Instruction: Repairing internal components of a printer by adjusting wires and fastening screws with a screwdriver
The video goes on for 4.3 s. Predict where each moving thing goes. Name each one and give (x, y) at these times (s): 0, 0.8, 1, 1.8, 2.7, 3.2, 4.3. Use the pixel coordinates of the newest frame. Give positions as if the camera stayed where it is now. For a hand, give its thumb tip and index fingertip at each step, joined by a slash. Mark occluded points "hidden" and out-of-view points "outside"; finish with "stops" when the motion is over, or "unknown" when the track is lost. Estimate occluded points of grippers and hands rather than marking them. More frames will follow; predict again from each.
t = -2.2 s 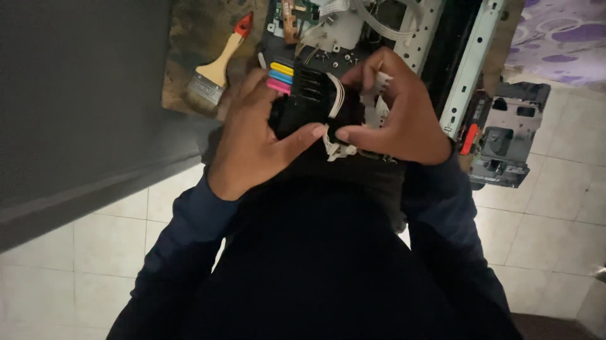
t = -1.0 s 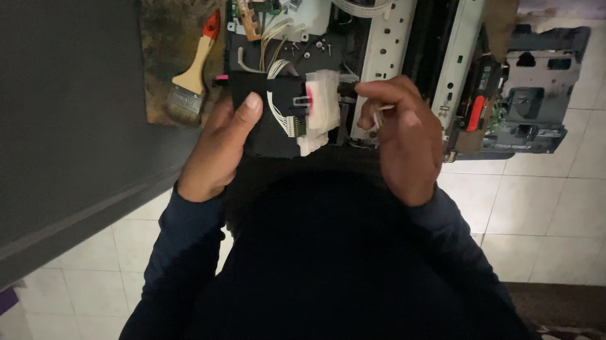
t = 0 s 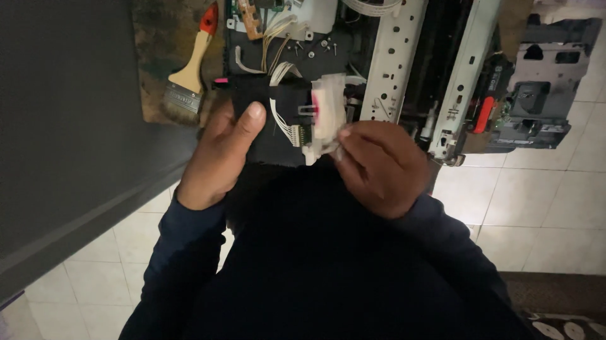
small scrap of white tissue: (336, 149) (355, 139) (361, 138) (331, 152) (325, 155) (325, 155) (328, 146)
left hand: (257, 106)/(275, 79) (256, 105)/(275, 74) (255, 106)/(272, 71) (256, 106)/(274, 76) (259, 110)/(278, 82) (259, 110)/(273, 76) (251, 102)/(258, 72)
right hand: (335, 142)/(342, 138) (354, 132)/(355, 146) (362, 130)/(370, 134) (326, 153)/(336, 143) (322, 158)/(332, 150) (321, 163)/(329, 156) (334, 146)/(341, 143)

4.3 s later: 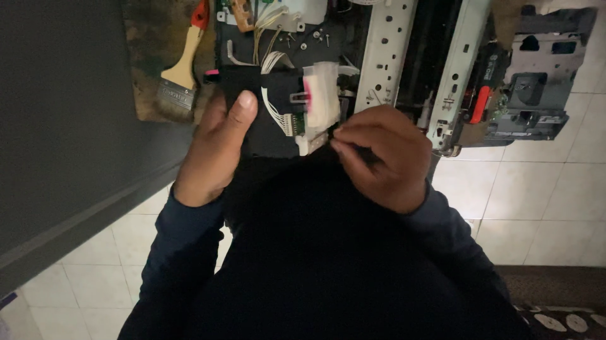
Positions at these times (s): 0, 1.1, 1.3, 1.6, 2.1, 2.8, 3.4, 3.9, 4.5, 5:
black print head assembly with coloured ink tabs: (274, 107) (276, 109) (275, 109) (264, 101) (271, 115) (253, 117) (256, 116) (260, 114) stops
small scrap of white tissue: (324, 139) (314, 144) (316, 144) (365, 140) hidden hidden hidden hidden hidden hidden
left hand: (244, 95)/(252, 66) (248, 96)/(254, 67) (246, 100)/(267, 72) (223, 101)/(230, 41) (252, 140)/(243, 66) (233, 145)/(212, 83) (230, 119)/(211, 86) (235, 118)/(224, 82) (245, 120)/(236, 77) (247, 112)/(235, 74)
right hand: (330, 138)/(337, 135) (320, 145)/(320, 143) (327, 147)/(327, 137) (353, 140)/(361, 120) (283, 176)/(324, 55) (276, 152)/(277, 58) (283, 154)/(279, 71) (282, 151)/(275, 77) (287, 152)/(281, 76) (291, 152)/(291, 77)

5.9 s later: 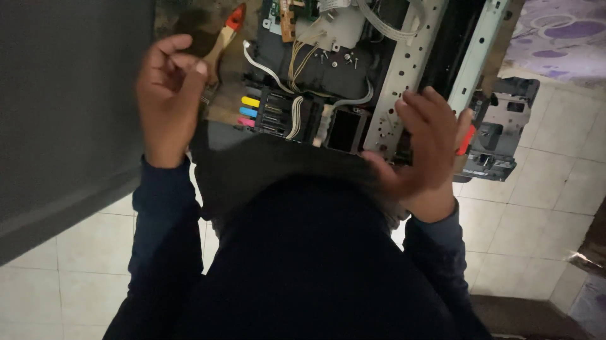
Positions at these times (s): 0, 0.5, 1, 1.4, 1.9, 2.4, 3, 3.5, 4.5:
left hand: (201, 63)/(190, 42) (207, 70)/(206, 61) (207, 69)/(203, 61) (208, 68)/(206, 61) (207, 67)/(205, 62) (204, 65)/(206, 61) (201, 66)/(205, 63) (203, 72)/(206, 69) (200, 69)/(204, 68)
right hand: (363, 155)/(397, 106) (380, 154)/(414, 119) (377, 157)/(404, 123) (374, 154)/(399, 119) (387, 147)/(409, 123) (380, 140)/(396, 113) (381, 136)/(397, 109) (392, 141)/(409, 118) (378, 139)/(395, 117)

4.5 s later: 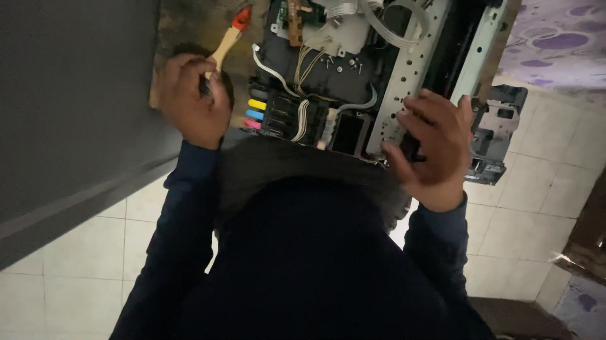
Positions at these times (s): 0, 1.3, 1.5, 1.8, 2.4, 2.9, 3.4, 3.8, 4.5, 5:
narrow green and brown circuit board with white cable: (294, 21) (294, 21) (297, 17) (293, 22) (303, 9) (327, 103) (333, 123) (333, 119) (334, 116) (323, 128)
left hand: (207, 70)/(211, 69) outside/(265, 0) (300, 1)/(274, 0) outside/(269, 12) outside/(282, 0) (335, 115)/(340, 80) (341, 126)/(345, 102) (308, 139)/(305, 100) (260, 134)/(254, 113) (275, 142)/(269, 117)
right hand: (384, 143)/(401, 121) (400, 158)/(418, 141) (405, 163)/(423, 149) (402, 158)/(419, 142) (398, 158)/(411, 141) (370, 139)/(387, 109) (355, 114)/(359, 99) (358, 99)/(363, 85) (350, 90)/(347, 86) (332, 106)/(336, 112)

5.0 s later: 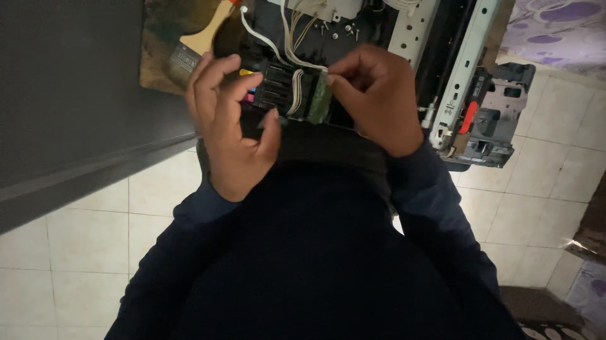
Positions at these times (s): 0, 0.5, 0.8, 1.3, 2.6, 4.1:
left hand: (268, 112)/(259, 81) (312, 120)/(275, 65) (311, 122)/(267, 60) (315, 114)/(266, 58) (319, 127)/(259, 58) (317, 120)/(259, 55)
right hand: (328, 74)/(332, 79) (325, 74)/(325, 78) (330, 76)/(331, 79) (327, 77)/(324, 64) (322, 73)/(322, 76) (313, 116)/(317, 56)

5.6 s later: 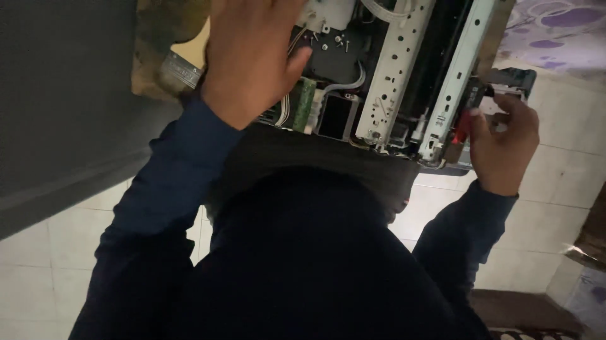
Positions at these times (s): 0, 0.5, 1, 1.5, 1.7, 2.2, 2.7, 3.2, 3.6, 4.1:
black and red multi-bit screwdriver: (469, 110) (467, 105) (471, 100) (474, 99) (475, 99) (475, 99) (475, 100) (478, 100) (511, 150) (433, 223)
left hand: (309, 39)/outside (287, 27)/(312, 8) (297, 20)/(304, 31) (299, 31)/(304, 22) (300, 30)/(302, 15) (296, 38)/(298, 32) (292, 37)/(286, 28) (248, 17)/(250, 24) (197, 72)/(206, 90) (350, 153)/(345, 152)
right hand: (477, 111)/(495, 100) (468, 95)/(480, 80) (470, 93)/(476, 70) (468, 94)/(479, 73) (469, 93)/(480, 71) (468, 94)/(478, 74) (467, 93)/(477, 73) (468, 91)/(475, 88) (526, 139)/(549, 96) (452, 211)/(398, 157)

